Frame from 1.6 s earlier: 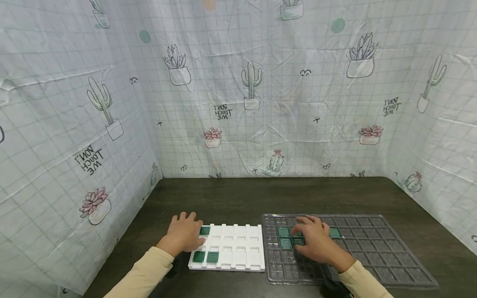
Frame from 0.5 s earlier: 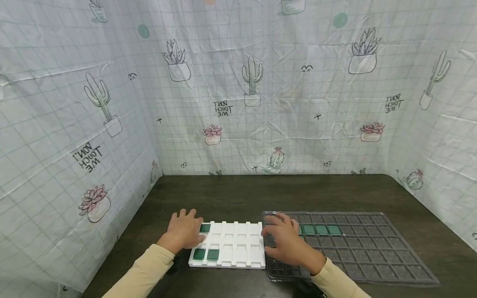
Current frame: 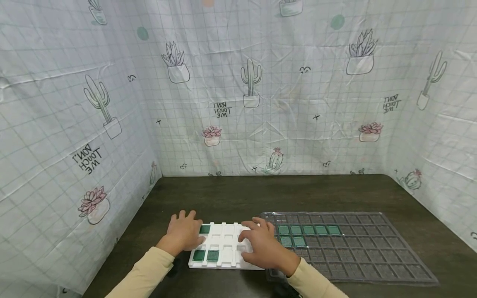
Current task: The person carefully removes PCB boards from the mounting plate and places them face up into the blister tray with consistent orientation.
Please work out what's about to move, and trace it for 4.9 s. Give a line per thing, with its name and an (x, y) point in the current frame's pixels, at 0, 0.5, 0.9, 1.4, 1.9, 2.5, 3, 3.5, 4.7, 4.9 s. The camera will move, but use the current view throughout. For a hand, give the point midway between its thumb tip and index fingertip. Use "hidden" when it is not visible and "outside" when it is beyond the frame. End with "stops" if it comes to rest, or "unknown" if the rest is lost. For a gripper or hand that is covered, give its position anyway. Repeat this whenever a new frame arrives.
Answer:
small green square PCB board: (212, 256) (212, 256) (212, 256) (212, 256) (213, 255) (217, 252) (227, 248) (239, 247) (265, 245) (270, 245)
right hand: (244, 249) (225, 256) (216, 258) (214, 258) (215, 258) (220, 255) (229, 252) (240, 250) (266, 247) (271, 247)

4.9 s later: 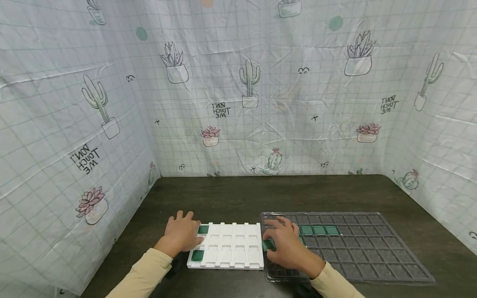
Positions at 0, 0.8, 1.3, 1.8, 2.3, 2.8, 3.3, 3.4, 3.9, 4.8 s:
small green square PCB board: (268, 245) (281, 243) (290, 242) (299, 240) (308, 240) (311, 240) stops
right hand: (270, 247) (282, 245) (290, 245) (300, 242) (307, 241) (310, 242) (312, 242) (311, 242) (309, 241) (281, 237)

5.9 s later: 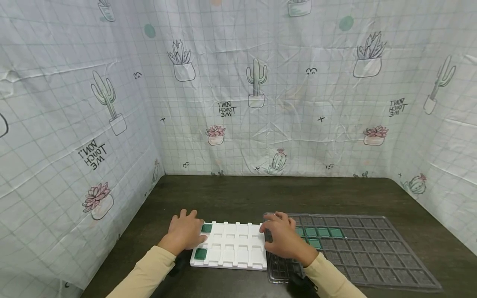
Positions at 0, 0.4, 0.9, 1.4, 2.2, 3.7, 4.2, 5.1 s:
right hand: (267, 239) (260, 242) (252, 242) (245, 241) (232, 233) (220, 227) (217, 227) (212, 227)

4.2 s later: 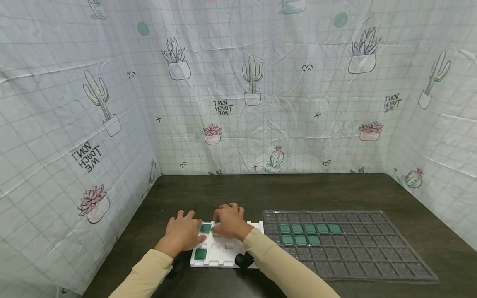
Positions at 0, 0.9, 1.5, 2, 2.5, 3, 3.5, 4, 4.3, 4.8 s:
small green square PCB board: (206, 227) (205, 228) (205, 228) (205, 227) (205, 227) (205, 227) (208, 227) (213, 227) (216, 227) (222, 228)
right hand: (216, 226) (211, 227) (210, 227) (209, 230) (208, 231) (209, 230) (212, 229) (216, 229) (219, 229) (226, 230)

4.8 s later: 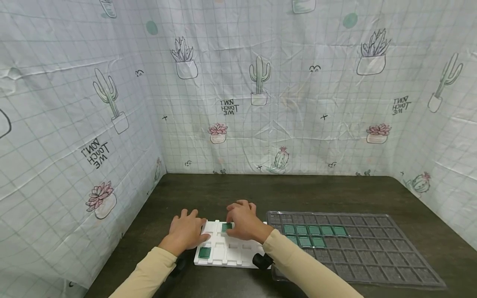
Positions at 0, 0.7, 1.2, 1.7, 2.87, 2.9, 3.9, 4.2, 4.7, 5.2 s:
small green square PCB board: (227, 228) (236, 230) (243, 234) (249, 237) (271, 234) (272, 234) (280, 239) (285, 239) (292, 238) (299, 240)
right hand: (230, 230) (240, 232) (246, 236) (253, 238) (275, 238) (275, 238) (285, 242) (288, 242) (295, 242) (302, 242)

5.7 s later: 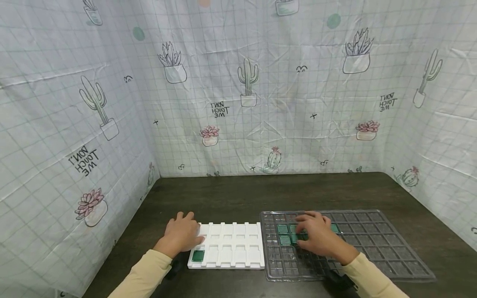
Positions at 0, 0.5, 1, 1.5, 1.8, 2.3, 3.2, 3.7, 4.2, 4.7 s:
small green square PCB board: (298, 238) (307, 238) (317, 237) (324, 238) (325, 238) (326, 238) (325, 239) (323, 239) hidden hidden
right hand: (300, 241) (308, 241) (317, 241) (324, 241) (326, 241) (329, 242) (327, 241) (320, 241) (307, 244) (297, 246)

